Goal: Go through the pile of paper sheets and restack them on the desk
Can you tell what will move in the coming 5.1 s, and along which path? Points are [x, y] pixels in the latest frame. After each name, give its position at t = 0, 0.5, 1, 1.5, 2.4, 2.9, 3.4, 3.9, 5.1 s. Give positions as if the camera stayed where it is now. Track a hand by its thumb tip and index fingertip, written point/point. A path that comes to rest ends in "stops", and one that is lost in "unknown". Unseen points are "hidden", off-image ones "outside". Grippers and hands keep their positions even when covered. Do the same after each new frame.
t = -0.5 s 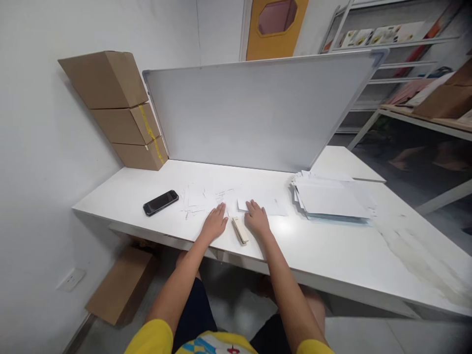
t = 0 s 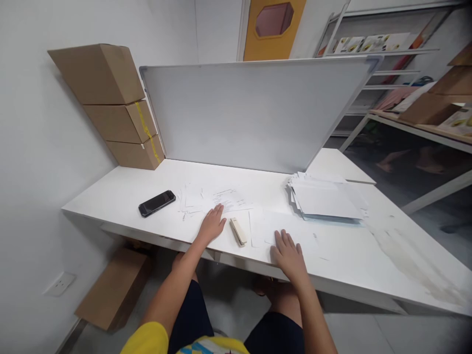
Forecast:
white sheets with faint print: [279, 231] [276, 251] [331, 277] [296, 246] [260, 271] [261, 271] [260, 262] [276, 258] [303, 229]
left hand: [224, 218]/[223, 206] [225, 217]/[225, 208] [270, 285]/[260, 253] [260, 246]/[264, 246] [237, 271]/[237, 266] [238, 263]/[239, 265] [241, 257]/[244, 264] [244, 256]/[245, 261] [241, 231]/[243, 238]
right hand: [272, 247]/[274, 233] [292, 278]/[281, 256] [312, 275]/[313, 264] [323, 253]/[333, 244] [291, 269]/[287, 263] [291, 262]/[290, 247] [266, 257]/[259, 242] [239, 249]/[235, 241] [321, 265]/[313, 246]

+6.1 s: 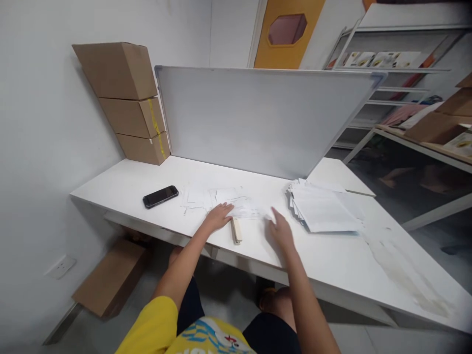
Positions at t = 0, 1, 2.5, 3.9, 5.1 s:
white sheet with printed text: [243, 207] [256, 205] [276, 220] [328, 208] [328, 208]
white sheets with printed border: hidden hidden [264, 244] [275, 241] [263, 245]
left hand: [231, 218]/[234, 207] [228, 214]/[233, 209] [256, 205]/[253, 188] [295, 186]/[295, 175] [265, 262]/[269, 261]
right hand: [268, 221]/[267, 209] [256, 219]/[266, 214] [282, 259]/[283, 246] [281, 258]/[283, 244] [278, 278]/[275, 271]

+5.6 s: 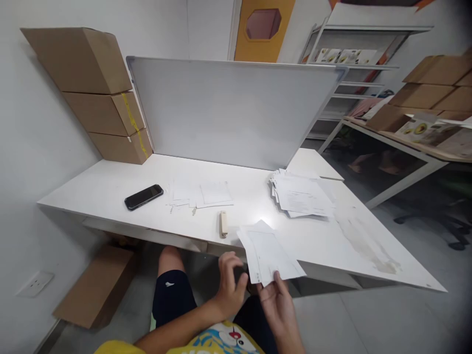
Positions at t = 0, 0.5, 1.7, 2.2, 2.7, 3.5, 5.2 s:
white sheets with printed border: [268, 254] [258, 260] [238, 257] [239, 254] [242, 253] [256, 246] [309, 204]
white sheets with printed border: [215, 193] [215, 193] [215, 193] [215, 193] [215, 193] [215, 193] [244, 205]
left hand: [246, 271]/[250, 262] [239, 263]/[238, 251] unknown
right hand: [274, 268]/[271, 256] [283, 269]/[283, 253] [264, 258]/[262, 254] [265, 254]/[263, 250] [269, 258]/[268, 253] [291, 248]/[288, 242] [253, 229]/[247, 220]

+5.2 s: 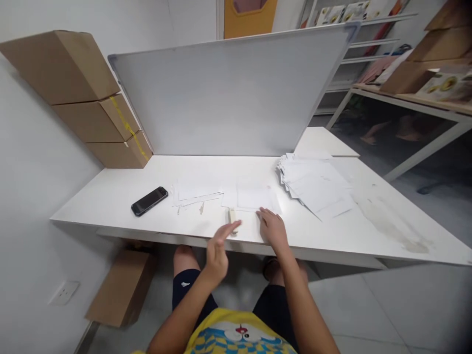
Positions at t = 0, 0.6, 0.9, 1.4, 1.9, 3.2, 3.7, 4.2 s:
white sheets with printed border: [252, 198] [294, 223] [283, 233] [280, 237] [271, 250] [250, 243] [260, 237] [330, 197]
left hand: [218, 244]/[239, 232] [252, 233]/[261, 244] [256, 237]/[258, 244] [253, 247]/[253, 253] [245, 267]/[242, 277] [247, 205]/[248, 201] [235, 203]/[240, 202] [240, 211]/[243, 208]
right hand: [265, 222]/[257, 213] [315, 246]/[313, 238] [328, 254]/[324, 250] [316, 254]/[309, 251] [305, 267]/[298, 265] [280, 270]/[271, 261] [303, 244]/[301, 237] [329, 218]/[350, 218]

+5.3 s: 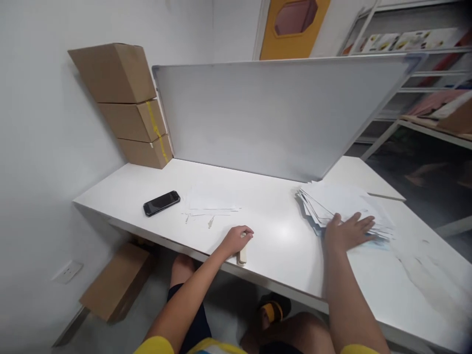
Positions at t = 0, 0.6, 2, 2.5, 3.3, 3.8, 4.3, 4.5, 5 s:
white printed form sheets: hidden [213, 205] [241, 214] [243, 212] [247, 210] [259, 219] [248, 208] [265, 212] [315, 230]
left hand: [251, 234]/[255, 234] [247, 231]/[254, 232] [232, 219]/[225, 203] [222, 216]/[222, 205] [235, 222]/[239, 213] [234, 218]/[238, 209] [233, 216]/[236, 209] [232, 216]/[234, 211] [225, 213]/[230, 214]

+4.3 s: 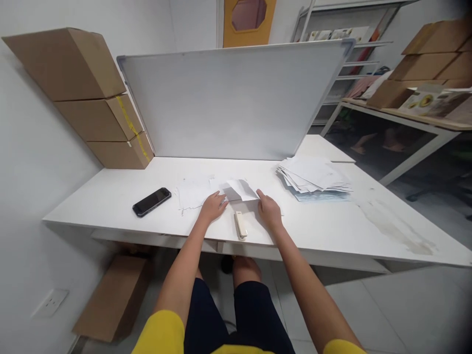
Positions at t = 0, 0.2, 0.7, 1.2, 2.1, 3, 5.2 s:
white printed form sheets: [239, 191] [255, 191] [297, 196] [304, 219] [294, 245] [276, 263] [328, 176]
left hand: [227, 202]/[228, 196] [226, 202]/[226, 197] [220, 200]/[224, 200] [292, 263]/[266, 230] [275, 245]/[260, 228] [238, 238]/[231, 228] [237, 213]/[229, 201]
right hand: [262, 202]/[259, 191] [276, 202]/[277, 191] [293, 210]/[290, 195] [309, 241]/[307, 229] [334, 254]/[327, 247] [316, 271]/[304, 265] [251, 200]/[250, 193]

